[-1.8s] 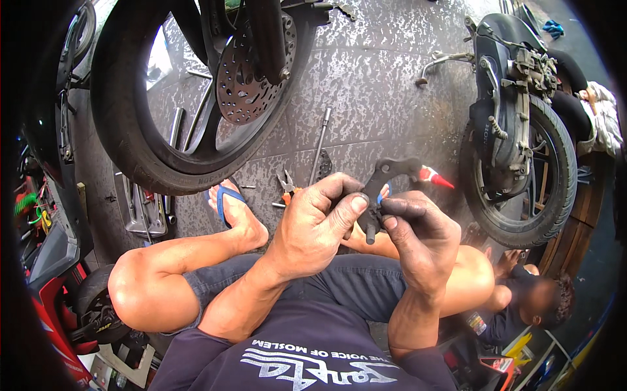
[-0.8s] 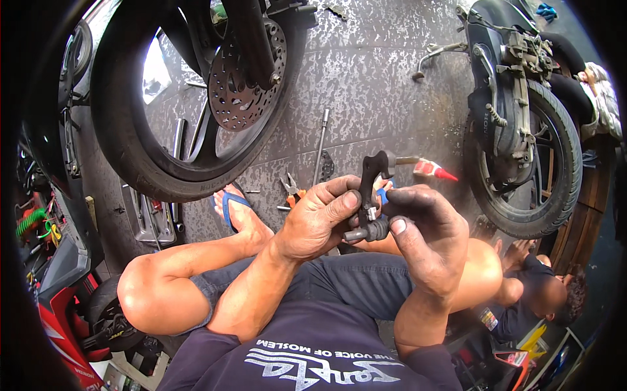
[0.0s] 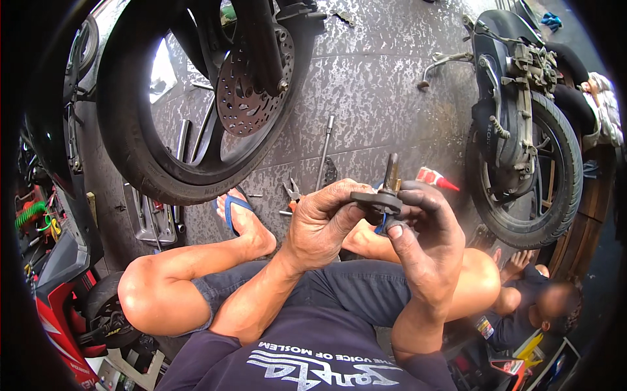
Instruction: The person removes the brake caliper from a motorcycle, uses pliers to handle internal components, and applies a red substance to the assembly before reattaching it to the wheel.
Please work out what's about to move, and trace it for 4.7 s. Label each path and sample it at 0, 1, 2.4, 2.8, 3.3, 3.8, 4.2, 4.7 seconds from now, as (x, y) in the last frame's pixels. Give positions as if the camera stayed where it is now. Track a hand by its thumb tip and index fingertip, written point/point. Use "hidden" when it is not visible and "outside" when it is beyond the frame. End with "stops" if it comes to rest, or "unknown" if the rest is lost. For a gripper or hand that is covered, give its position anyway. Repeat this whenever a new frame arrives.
dark metal caliper bracket with slide pins: (379, 199) (380, 226) (374, 229) (373, 234) (372, 238) (371, 240) (371, 240) (367, 237)
left hand: (362, 210)/(375, 196) (367, 224)/(378, 199) (360, 208)/(364, 186) (363, 214)/(366, 192) (365, 215)/(374, 194) (365, 214)/(374, 196) (367, 214)/(374, 197) (361, 211)/(380, 196)
right hand: (389, 227)/(405, 194) (391, 226)/(399, 211) (387, 230)/(393, 207) (385, 229)/(389, 206) (391, 228)/(389, 211) stops

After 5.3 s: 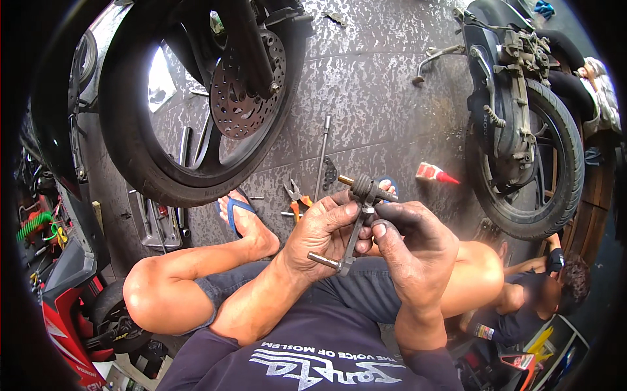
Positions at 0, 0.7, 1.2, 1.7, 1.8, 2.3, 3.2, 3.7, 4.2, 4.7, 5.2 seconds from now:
dark metal caliper bracket with slide pins: (358, 225) (368, 229) (369, 234) (371, 232) (368, 233) (361, 233) (365, 217) (346, 214) (362, 229) (370, 239) (369, 240)
small metal retaining clip: (368, 209) hidden hidden hidden hidden hidden (390, 210) (375, 218) hidden hidden hidden
left hand: (352, 201)/(375, 189) (360, 207)/(367, 191) (365, 210)/(374, 196) (364, 211)/(382, 205) (361, 211)/(381, 207) (358, 210)/(379, 212) (353, 217)/(369, 200) (365, 220)/(370, 208) (369, 231)/(367, 216) (376, 240)/(367, 226) (372, 238)/(370, 228)
right hand: (377, 227)/(382, 210) (385, 214)/(384, 208) (385, 216)/(397, 177) (386, 225)/(388, 182) (387, 229)/(389, 183) (390, 229)/(390, 188) (395, 214)/(409, 187) (382, 223)/(398, 196) (398, 232)/(401, 186) (383, 242)/(406, 193) (393, 239)/(403, 194)

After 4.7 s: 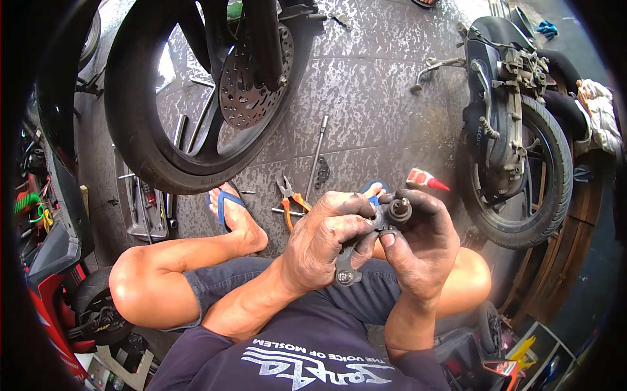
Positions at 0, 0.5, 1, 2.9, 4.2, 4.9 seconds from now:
dark metal caliper bracket with slide pins: (370, 235) (369, 236) (367, 236) (347, 212) (347, 205) (346, 207)
left hand: (374, 236)/(370, 220) (371, 234)/(372, 223) (371, 236)/(373, 224) (362, 222)/(355, 201) (347, 200)/(354, 192) (362, 208)/(364, 200)
right hand: (382, 238)/(406, 192) (393, 236)/(404, 193) (396, 235)/(407, 193) (373, 219)/(377, 202) (377, 210)/(371, 196) (379, 222)/(383, 184)

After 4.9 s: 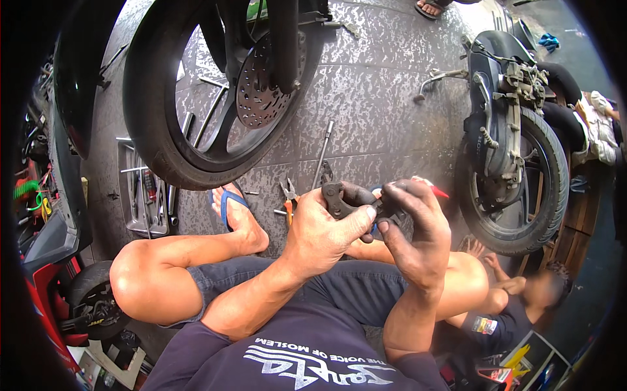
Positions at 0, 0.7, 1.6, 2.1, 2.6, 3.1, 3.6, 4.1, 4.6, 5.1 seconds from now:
dark metal caliper bracket with slide pins: (355, 207) (388, 241) (379, 200) (395, 236) (394, 235) (365, 195) (290, 170) stops
small metal retaining clip: hidden hidden (390, 222) (397, 221) (405, 220) (412, 219) (415, 209) (384, 199) (307, 209) (314, 199)
left hand: (371, 208)/(371, 201) (380, 245)/(378, 234) (375, 226)/(370, 207) (379, 254)/(389, 241) (380, 253)/(388, 241) (358, 204)/(353, 192) (299, 170)/(293, 170) (374, 202)/(381, 188) (299, 203)/(298, 181) (301, 211)/(302, 191)
right hand: (385, 222)/(391, 186) (392, 225)/(403, 215) (390, 233)/(399, 207) (394, 232)/(413, 214) (392, 230)/(407, 214) (408, 225)/(418, 210) (426, 210)/(407, 206) (397, 197)/(380, 200) (294, 206)/(308, 198) (292, 208)/(295, 196)

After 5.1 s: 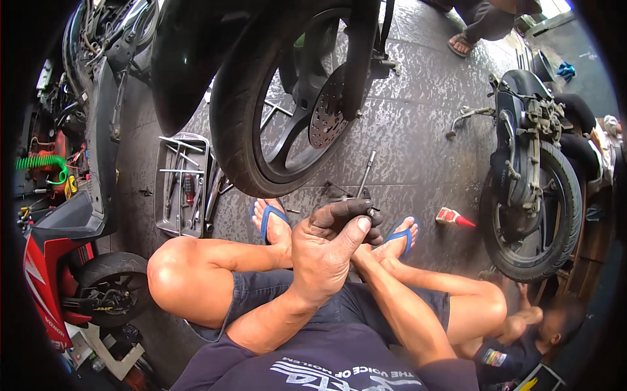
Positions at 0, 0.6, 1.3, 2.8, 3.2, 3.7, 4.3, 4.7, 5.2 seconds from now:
small metal retaining clip: (372, 212) (349, 203) (374, 222) (371, 226) (376, 231) (377, 247) (377, 246) (351, 199) (343, 194)
orange-handled pliers: hidden (397, 234) (401, 235) (401, 243) (406, 241) (414, 254) (409, 254) (342, 221) (344, 231)
left hand: (361, 221)/(362, 204) (343, 208)/(339, 196) (369, 232)/(363, 214) (372, 241)/(363, 228) (374, 239)/(367, 213) (370, 253)/(363, 220) (368, 251)/(367, 222) (345, 200)/(345, 180) (338, 195)/(338, 180)
right hand: (333, 227)/(335, 217) (403, 262)/(402, 238) (390, 265)/(403, 231) (390, 263)/(402, 239) (397, 266)/(408, 239) (411, 265)/(418, 250) (404, 271)/(412, 248) (342, 241)/(344, 239) (428, 157)/(434, 160)

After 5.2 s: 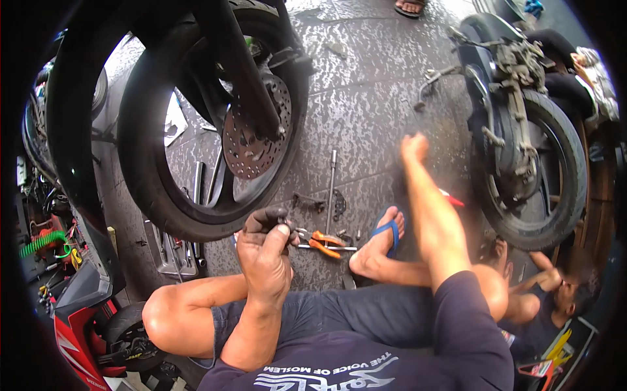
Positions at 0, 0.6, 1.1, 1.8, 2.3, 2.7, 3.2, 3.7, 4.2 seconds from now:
dark metal caliper bracket with slide pins: (308, 203) (308, 203) (331, 177) (336, 235) (334, 245) (346, 252) (332, 256) (341, 254) (351, 268)
small metal retaining clip: (285, 223) (280, 200) (300, 211) hidden hidden hidden hidden hidden hidden
thin metal rod with bent tip: hidden (371, 149) (365, 159) (352, 183) stops
left hand: (281, 225)/(277, 211) (279, 204)/(276, 194) (299, 217)/(299, 206) (334, 243)/(339, 234) (339, 252)/(342, 240) (345, 257)/(350, 241) (343, 249)/(346, 227) (343, 254)/(334, 229) (346, 266)/(346, 250)
right hand: (402, 136)/(410, 138) (370, 164)/(376, 159) (338, 179)/(337, 176) (360, 235)/(347, 220) (359, 242)/(346, 230) (371, 244)/(355, 234) (365, 238)/(344, 241) (358, 239)/(352, 213) (363, 244)/(355, 224)

